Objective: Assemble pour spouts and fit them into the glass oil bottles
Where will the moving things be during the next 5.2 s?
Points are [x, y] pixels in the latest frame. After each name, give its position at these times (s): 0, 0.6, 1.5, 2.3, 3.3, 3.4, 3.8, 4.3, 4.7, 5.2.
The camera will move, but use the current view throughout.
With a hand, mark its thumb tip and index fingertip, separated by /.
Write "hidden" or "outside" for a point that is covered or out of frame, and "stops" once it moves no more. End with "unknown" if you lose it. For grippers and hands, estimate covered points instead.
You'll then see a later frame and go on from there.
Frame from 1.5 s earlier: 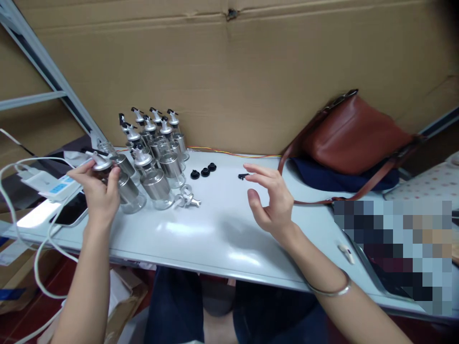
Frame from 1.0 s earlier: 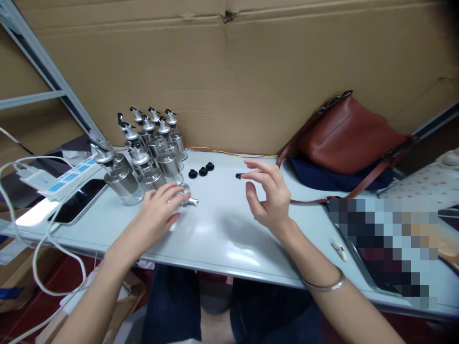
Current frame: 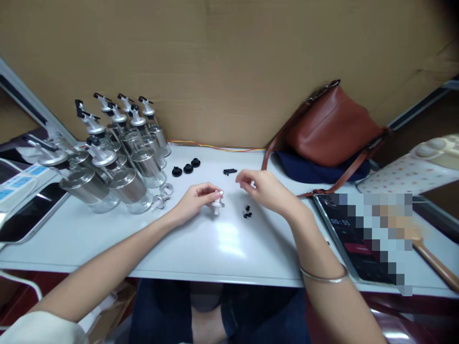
silver metal pour spout: [217, 201] [213, 194] [213, 199] [210, 197] [210, 196] stops
small black spout tip cap: [248, 207] [244, 206] [221, 183] [218, 185] [219, 186] [218, 186] [218, 186] [217, 188] [216, 188] [215, 183]
left hand: [222, 194]/[221, 194] [215, 185]/[213, 188] [218, 192]/[218, 192] [217, 190]/[216, 191] [216, 188]/[215, 190] [216, 188]/[215, 191] [216, 189]/[215, 191] [215, 189]/[213, 193] [214, 189]/[212, 193] [217, 185]/[217, 188]
right hand: [246, 184]/[237, 187] [248, 209]/[245, 209] [225, 185]/[229, 187] [222, 184]/[221, 186] [221, 185]/[219, 186] [221, 185]/[219, 186] [220, 185]/[218, 187] [220, 186]/[217, 190] [218, 186]/[216, 190] [217, 185]/[212, 184]

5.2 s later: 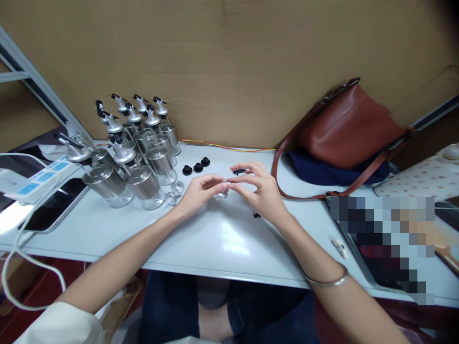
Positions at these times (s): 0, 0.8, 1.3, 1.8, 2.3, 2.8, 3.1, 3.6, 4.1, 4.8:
silver metal pour spout: [224, 190] [226, 179] [228, 177] [250, 160] [234, 175] [227, 179] [225, 177] [227, 180] [234, 184] [227, 183]
black ribbed spout stopper: [198, 167] [198, 167] [202, 168] [217, 177] [214, 176] [214, 178] [214, 176] [217, 180] [225, 184] [217, 182]
left hand: [230, 183]/[229, 186] [194, 165]/[202, 167] [198, 163]/[200, 167] [210, 172]/[211, 173] [210, 173]/[211, 177] [213, 176]/[217, 178] [214, 176]/[216, 173] [220, 181]/[219, 177] [219, 189]/[228, 192] [221, 179]/[222, 184]
right hand: [229, 183]/[225, 183] [237, 177]/[233, 177] [239, 175]/[235, 174] [256, 164]/[258, 164] [242, 176]/[249, 178] [233, 181]/[239, 182] [238, 179]/[229, 175] [236, 182]/[227, 185] [234, 188]/[232, 186] [233, 184]/[229, 188]

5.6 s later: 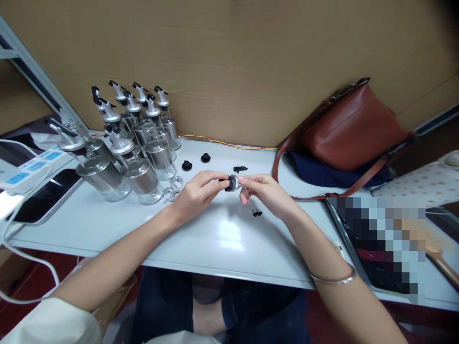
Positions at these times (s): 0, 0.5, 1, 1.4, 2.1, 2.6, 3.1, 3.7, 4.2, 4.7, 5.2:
silver metal pour spout: [236, 183] [234, 179] [231, 177] [235, 181] [227, 180] [233, 176] [235, 185] [225, 184] [237, 185] [232, 179] [231, 179]
black ribbed spout stopper: [230, 183] [225, 180] [222, 176] [229, 179] [219, 178] [223, 176] [229, 181] [218, 182] [231, 185] [224, 178] [222, 178]
left hand: [222, 187]/[230, 187] [225, 183]/[226, 180] [223, 180]/[223, 176] [219, 182]/[229, 179] [221, 173]/[222, 183] [223, 179]/[222, 174] [220, 185]/[233, 184] [221, 176]/[222, 184] [225, 190]/[234, 188] [223, 180]/[224, 177] [223, 180]/[223, 177]
right hand: [234, 178]/[235, 192] [234, 182]/[235, 178] [231, 181]/[233, 183] [233, 177]/[237, 194] [235, 179]/[227, 184] [234, 179]/[232, 175] [235, 181]/[232, 193] [232, 184]/[224, 184] [236, 181]/[237, 193] [233, 181]/[233, 183] [232, 180]/[232, 181]

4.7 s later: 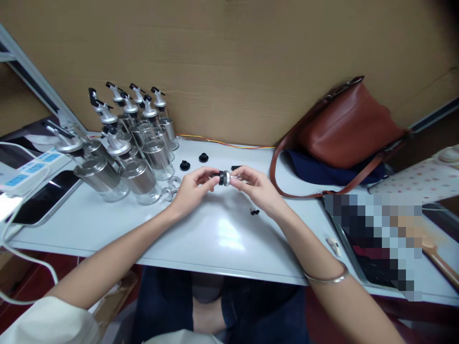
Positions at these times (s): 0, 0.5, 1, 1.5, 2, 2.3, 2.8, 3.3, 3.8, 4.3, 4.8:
silver metal pour spout: [229, 178] [227, 178] [232, 181] [224, 181] [234, 185] [229, 180] [223, 181] [234, 190] [226, 182] [224, 184] [233, 191]
small black spout tip cap: hidden [242, 180] [243, 183] [244, 187] [244, 190] [244, 191] [245, 193] [245, 194] stops
black ribbed spout stopper: [221, 178] [219, 177] [226, 180] [217, 180] [227, 183] [221, 180] [218, 181] [228, 188] [221, 182] [219, 183] [227, 190]
left hand: [220, 180]/[221, 177] [220, 180]/[220, 176] [221, 185]/[226, 180] [218, 179]/[219, 180] [220, 188]/[228, 188] [222, 185]/[221, 179] [220, 182]/[219, 179] [223, 193]/[230, 191] [222, 184]/[222, 181] [224, 182]/[221, 181] [225, 194]/[230, 189]
right hand: [229, 180]/[229, 182] [228, 179]/[228, 180] [229, 178]/[231, 190] [227, 183]/[224, 183] [228, 181]/[231, 190] [228, 179]/[232, 182] [226, 183]/[226, 186] [230, 184]/[235, 194] [226, 181]/[229, 188] [226, 182]/[232, 189] [228, 186]/[233, 198]

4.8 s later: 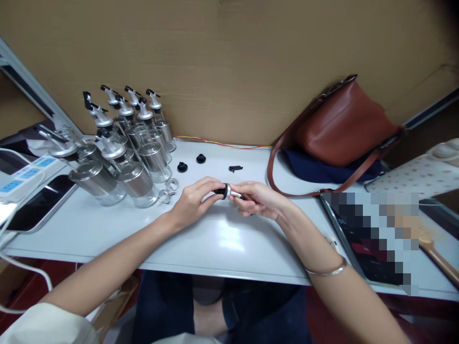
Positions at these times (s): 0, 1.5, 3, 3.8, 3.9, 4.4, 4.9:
silver metal pour spout: [230, 192] [223, 187] [219, 189] [223, 191] [224, 191] [221, 188] [221, 187]
black ribbed spout stopper: [224, 191] [217, 187] stops
left hand: [222, 195]/[227, 190] [219, 190]/[219, 187] [221, 189]/[211, 188] [220, 195]/[216, 198] [220, 196]/[216, 200] [224, 187]/[211, 188] [223, 187]/[213, 187]
right hand: [226, 187]/[231, 199] [222, 181]/[226, 193] [223, 186]/[224, 197] [222, 181]/[231, 194] [223, 181]/[232, 195] [224, 182]/[228, 195] [223, 182]/[226, 191]

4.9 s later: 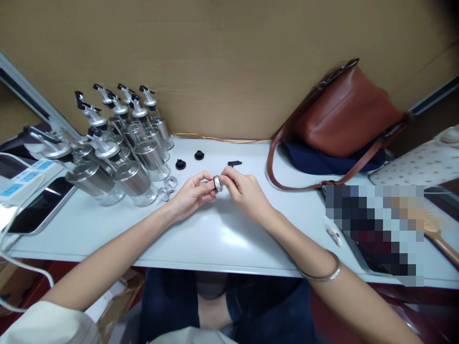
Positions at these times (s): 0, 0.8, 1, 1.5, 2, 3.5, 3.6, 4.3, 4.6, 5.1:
silver metal pour spout: [219, 183] [217, 183] [215, 183] [217, 182] [223, 192] [221, 181] [221, 183] [209, 183] [212, 180] [220, 174]
black ribbed spout stopper: [214, 184] [212, 182] [210, 183] [211, 183] [216, 192] [214, 180] [215, 181] [203, 181] [205, 179] [213, 174]
left hand: [220, 183]/[211, 184] [218, 183]/[210, 182] [215, 180]/[207, 182] [218, 179]/[207, 182] [217, 196]/[214, 199] [217, 174]/[206, 178] [218, 178]/[208, 180] [210, 174]/[205, 184] [211, 172]/[208, 178] [216, 177]/[213, 171]
right hand: [221, 178]/[224, 187] [217, 180]/[224, 187] [217, 182]/[220, 188] [218, 179]/[220, 188] [218, 182]/[229, 194] [220, 175]/[223, 188] [221, 178]/[224, 190] [216, 185]/[211, 188] [219, 180]/[212, 183] [222, 174]/[222, 179]

